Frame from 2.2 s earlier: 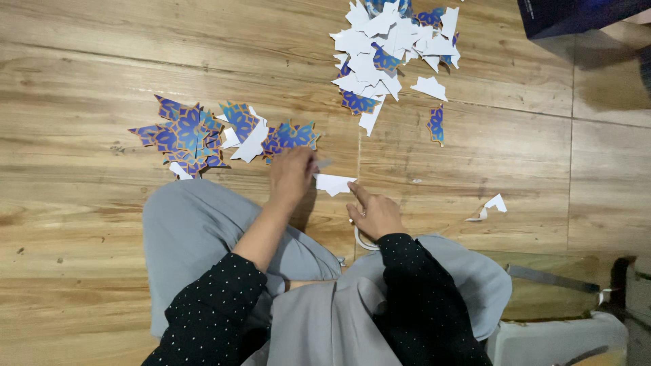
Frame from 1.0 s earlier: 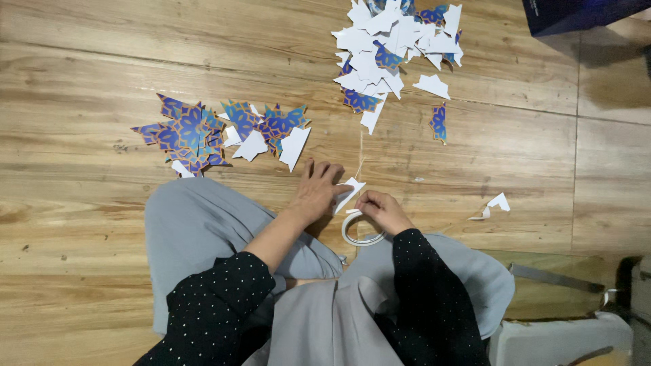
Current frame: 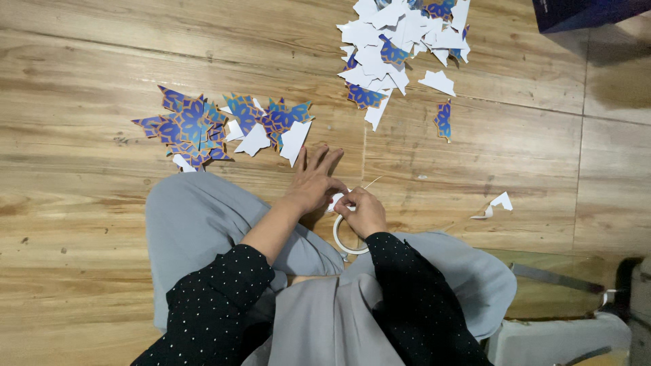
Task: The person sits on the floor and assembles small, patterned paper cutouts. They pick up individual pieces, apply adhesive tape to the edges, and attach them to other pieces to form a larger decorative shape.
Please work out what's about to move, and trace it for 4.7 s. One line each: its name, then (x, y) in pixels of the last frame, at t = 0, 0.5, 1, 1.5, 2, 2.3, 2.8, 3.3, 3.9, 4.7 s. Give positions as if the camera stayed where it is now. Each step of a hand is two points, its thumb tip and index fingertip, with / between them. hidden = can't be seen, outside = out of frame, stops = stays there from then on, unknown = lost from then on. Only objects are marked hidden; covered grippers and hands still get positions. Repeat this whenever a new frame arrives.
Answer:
white tape roll: (352, 234) (351, 234) (351, 234) (351, 235) (364, 230) (390, 214) (391, 217) (390, 218) (390, 218) (417, 202)
white half-star paper cutout: (339, 200) (338, 201) (339, 201) (339, 201) (344, 203) (350, 200) (351, 199) (352, 199) (357, 199) (346, 199)
left hand: (331, 201)/(345, 191) (331, 201)/(346, 190) (332, 208)/(346, 193) (328, 211)/(345, 192) (327, 211)/(346, 189) (328, 211)/(347, 191) (328, 212)/(347, 192) (328, 210)/(347, 192) (341, 202)/(350, 193) (353, 216)/(361, 202)
right hand: (337, 208)/(340, 207) (336, 209)/(338, 206) (336, 209)/(338, 208) (337, 209)/(338, 209) (343, 213)/(344, 199) (370, 201)/(370, 198) (372, 201)/(374, 198) (374, 201)/(376, 198) (375, 200)/(378, 199) (378, 189)/(375, 189)

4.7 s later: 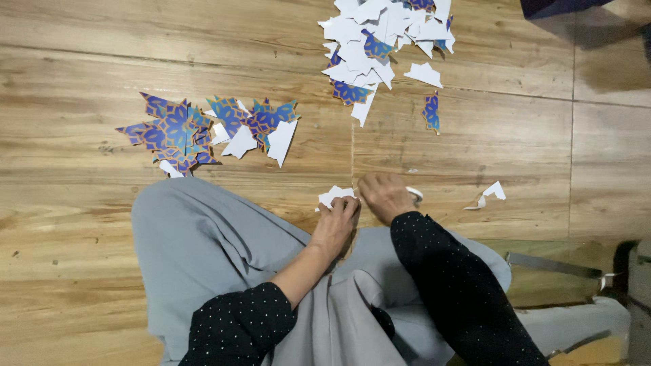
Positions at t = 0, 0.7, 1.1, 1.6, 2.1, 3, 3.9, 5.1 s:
white tape roll: (406, 197) (374, 226) (359, 224) (392, 173) (359, 216) (351, 229) (342, 223) (375, 210)
white half-star paper cutout: (337, 197) (344, 201) (331, 202) (347, 121) stops
white half-star paper cutout: (281, 141) (281, 141) (281, 141) (288, 136) (317, 170) (329, 196) (316, 200) (334, 197)
blue patterned paper cutout: (272, 116) (272, 116) (272, 116) (277, 120) (309, 144) (257, 125) stops
left hand: (343, 214)/(351, 200) (325, 207)/(331, 182) (309, 206)/(317, 193) (283, 167)/(290, 147) (295, 177)/(302, 149) (314, 204)/(323, 191) stops
right hand: (367, 186)/(364, 186) (348, 208)/(349, 184) (327, 214)/(329, 189) (355, 139)/(372, 118) (329, 201)/(319, 176) (332, 212)/(333, 210) (318, 208)/(322, 210) (353, 201)/(356, 197)

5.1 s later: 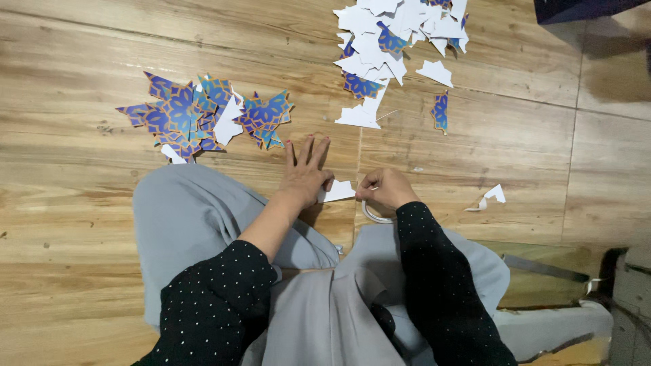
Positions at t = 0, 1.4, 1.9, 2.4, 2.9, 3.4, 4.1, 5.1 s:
white tape roll: (379, 205) (375, 211) (379, 210) (404, 202) (385, 218) (388, 167) (379, 200) (367, 216)
white half-star paper cutout: (339, 190) (340, 190) (332, 188) (330, 185) (335, 177) (313, 176) (314, 177) (366, 122)
white half-star paper cutout: hidden hidden hidden hidden hidden hidden (230, 76) (334, 194)
blue patterned paper cutout: (264, 114) (264, 114) (264, 114) (264, 114) (264, 114) (270, 106) (253, 106) (253, 106)
left hand: (315, 199)/(328, 188) (315, 200)/(328, 187) (345, 207)/(351, 190) (344, 192)/(347, 178) (330, 189)/(329, 182) (271, 130)/(260, 100) (228, 82)/(227, 68) (312, 192)/(330, 183)
right hand: (358, 195)/(360, 191) (360, 193)/(363, 191) (360, 193)/(364, 192) (398, 158)/(411, 156) (345, 212)/(339, 185) (347, 142)/(356, 111) (338, 205)/(318, 185) (354, 206)/(353, 195)

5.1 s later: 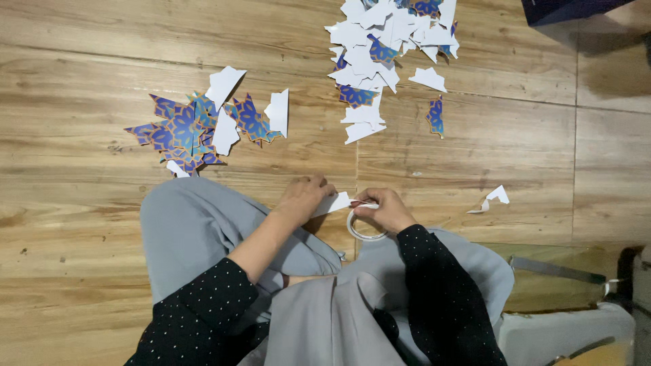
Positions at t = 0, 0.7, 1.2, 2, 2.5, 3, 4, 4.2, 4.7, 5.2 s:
white tape roll: (367, 223) (345, 236) (345, 237) (348, 233) (381, 214) (379, 217) (380, 217) (378, 218) (378, 223) (375, 225)
white half-star paper cutout: (334, 202) (326, 205) (326, 204) (332, 208) (343, 200) (343, 198) (343, 199) (332, 188) (339, 193) (329, 205)
left hand: (312, 201)/(330, 192) (315, 206)/(331, 192) (315, 208)/(332, 191) (321, 204)/(335, 189) (325, 190)/(336, 189) (325, 192)/(336, 189) (326, 192)/(337, 189) (343, 206)/(348, 197) (344, 217)/(354, 201) (343, 223)/(347, 206)
right hand: (354, 214)/(353, 203) (328, 214)/(329, 211) (327, 213)/(329, 211) (329, 215)/(334, 212) (360, 200)/(364, 197) (363, 200)/(365, 196) (360, 200)/(365, 197) (363, 201)/(366, 199) (360, 206)/(371, 192) (357, 207)/(359, 205)

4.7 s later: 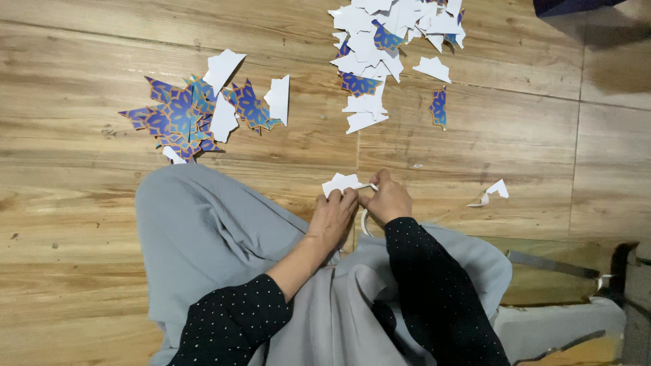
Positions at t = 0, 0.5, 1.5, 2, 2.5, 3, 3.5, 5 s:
white tape roll: (378, 216) (375, 218) (399, 204) (396, 177) (361, 217) (399, 169) (367, 183) (339, 226)
white half-star paper cutout: (342, 184) (331, 196) (331, 194) (344, 135) (339, 180) (334, 123) stops
white half-star paper cutout: (278, 99) (278, 99) (278, 99) (278, 93) (330, 171) (318, 176) (322, 171) (332, 191)
blue patterned paper cutout: (250, 107) (250, 107) (250, 107) (246, 103) (290, 128) (289, 125) (241, 101) (241, 101)
left hand: (344, 208)/(354, 192) (342, 215)/(347, 198) (339, 215)/(347, 196) (292, 142)/(283, 111) (316, 187)/(326, 174) (298, 180)/(312, 158) (305, 179)/(319, 162) (317, 197)/(333, 185)
right hand: (360, 198)/(372, 184) (357, 199)/(359, 197) (384, 166)/(394, 156) (353, 153)/(359, 122) (352, 201)/(349, 187) (364, 145)/(364, 115) (354, 161)/(363, 151) (320, 205)/(322, 205)

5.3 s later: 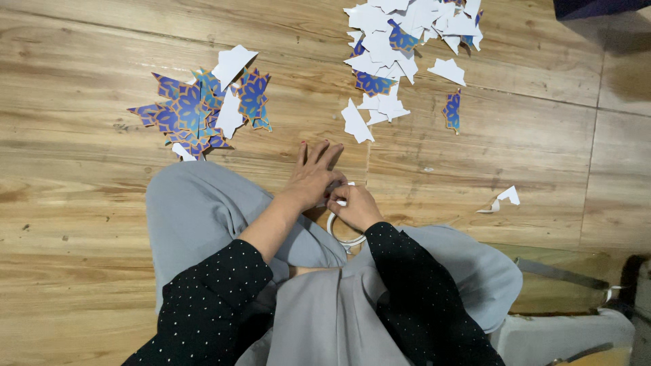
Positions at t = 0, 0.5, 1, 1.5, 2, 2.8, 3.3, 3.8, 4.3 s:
white tape roll: (347, 227) (346, 227) (346, 228) (383, 209) (382, 215) (382, 216) (385, 213) (406, 200) (397, 230)
left hand: (324, 198)/(343, 184) (322, 202)/(343, 184) (319, 198)/(341, 180) (328, 188)/(345, 181) (323, 190)/(344, 183) (320, 194)/(345, 183) (353, 208)/(357, 196) (349, 211)/(353, 193) (314, 169)/(322, 151)
right hand: (327, 203)/(330, 204) (328, 205)/(330, 205) (329, 204)/(333, 204) (363, 196)/(367, 192) (363, 197)/(368, 192) (365, 196)/(369, 192) (366, 196)/(370, 192) (368, 192)/(366, 190) (345, 226)/(335, 205)

